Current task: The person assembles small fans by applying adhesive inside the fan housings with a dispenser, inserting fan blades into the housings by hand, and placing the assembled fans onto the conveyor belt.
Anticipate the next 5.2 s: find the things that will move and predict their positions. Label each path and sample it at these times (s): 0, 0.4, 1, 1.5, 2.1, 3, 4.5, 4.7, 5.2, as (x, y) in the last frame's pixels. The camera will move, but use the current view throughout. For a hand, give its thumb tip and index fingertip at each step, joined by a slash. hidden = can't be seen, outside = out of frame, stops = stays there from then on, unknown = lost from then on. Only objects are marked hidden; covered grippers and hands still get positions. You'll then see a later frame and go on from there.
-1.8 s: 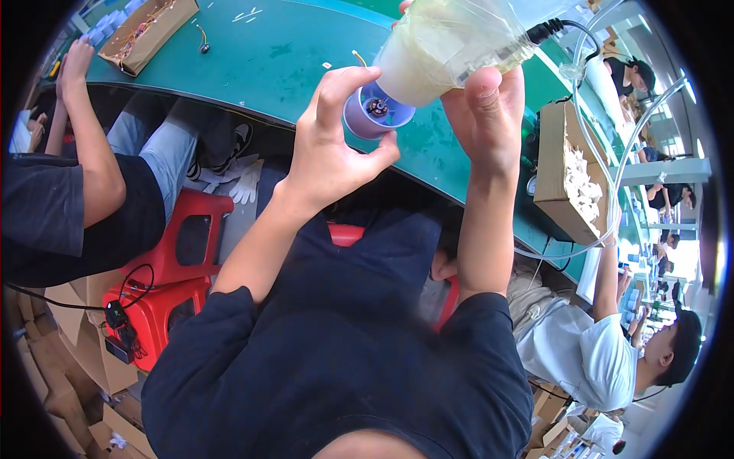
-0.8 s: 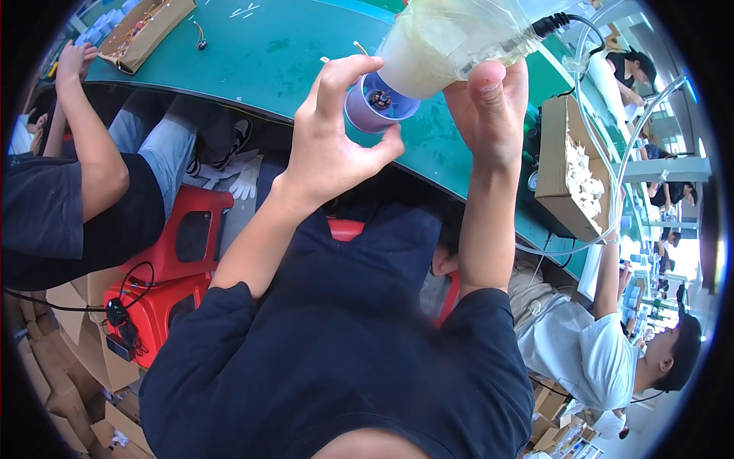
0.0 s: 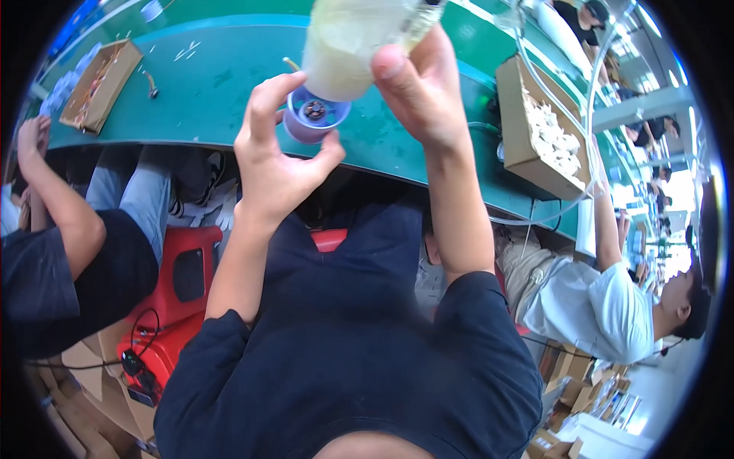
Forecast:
lavender fan housing with motor: (314, 114) (301, 132) (351, 159) (362, 166) (376, 176) (388, 189) (389, 179) (426, 73) hidden
translucent adhesive dispenser: (365, 29) outside stops
white plastic fan blade: hidden hidden hidden hidden (542, 90) (407, 186) (399, 181) (431, 70) hidden
left hand: (333, 134)/(298, 75) (317, 148)/(270, 95) (357, 180)/(330, 122) unknown
right hand: (390, 51)/outside (487, 75)/(483, 58) (520, 84)/(517, 72) (540, 99)/(533, 94) (540, 101)/(543, 81) (416, 210)/(406, 159) (403, 186)/(412, 141) (428, 74)/(448, 51) (428, 15)/(443, 7)

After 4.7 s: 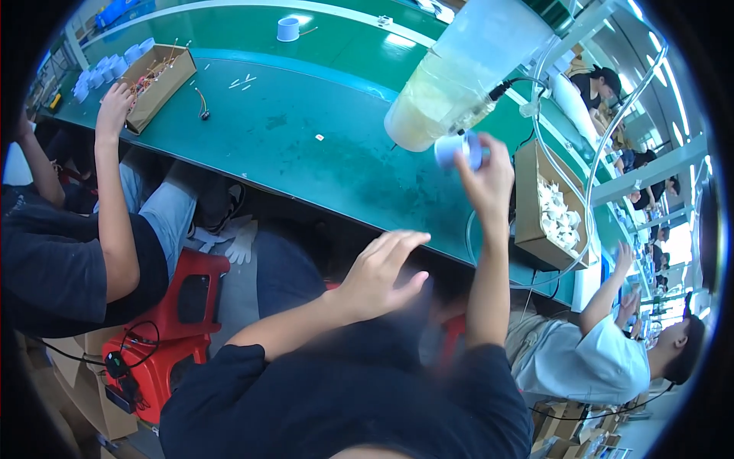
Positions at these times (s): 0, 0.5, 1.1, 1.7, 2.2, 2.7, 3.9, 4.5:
translucent adhesive dispenser: (464, 71) (464, 71) (496, 68) (521, 114) (490, 123) (493, 128) (468, 139) (417, 92)
lavender fan housing with motor: (288, 29) (288, 29) (314, 31) (355, 55) (403, 210) (413, 212) (461, 229) (449, 249)
left hand: (421, 276)/(426, 235) (328, 250)/(328, 231) (320, 38)/(301, 17) (356, 64)/(343, 26) (405, 222)/(402, 157) (415, 224)/(414, 165) (412, 221)/(408, 158) (408, 244)/(398, 184)
right hand: (460, 154)/(478, 135) (460, 91)/(474, 84) (489, 150)/(449, 34) (492, 199)/(488, 69) (482, 182)/(477, 85) (483, 189)/(481, 96) (481, 201)/(510, 91) (567, 220)/(567, 219)

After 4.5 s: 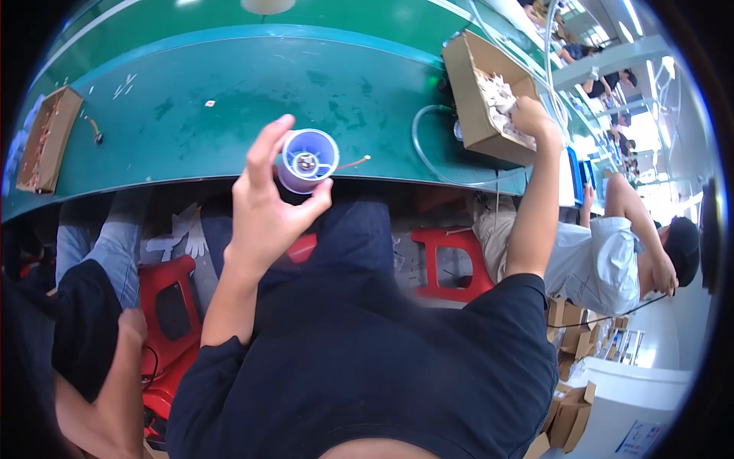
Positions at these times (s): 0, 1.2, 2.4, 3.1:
lavender fan housing with motor: (306, 160) (384, 212) (381, 198) (359, 14)
white plastic fan blade: hidden (399, 208) (383, 201) hidden
left hand: (320, 178)/(273, 112) (389, 224)/(399, 171) (388, 223)/(390, 169) (340, 241)/(340, 229)
right hand: (518, 111)/(517, 111) (404, 237)/(396, 162) (387, 214)/(392, 174) (352, 9)/(372, 1)

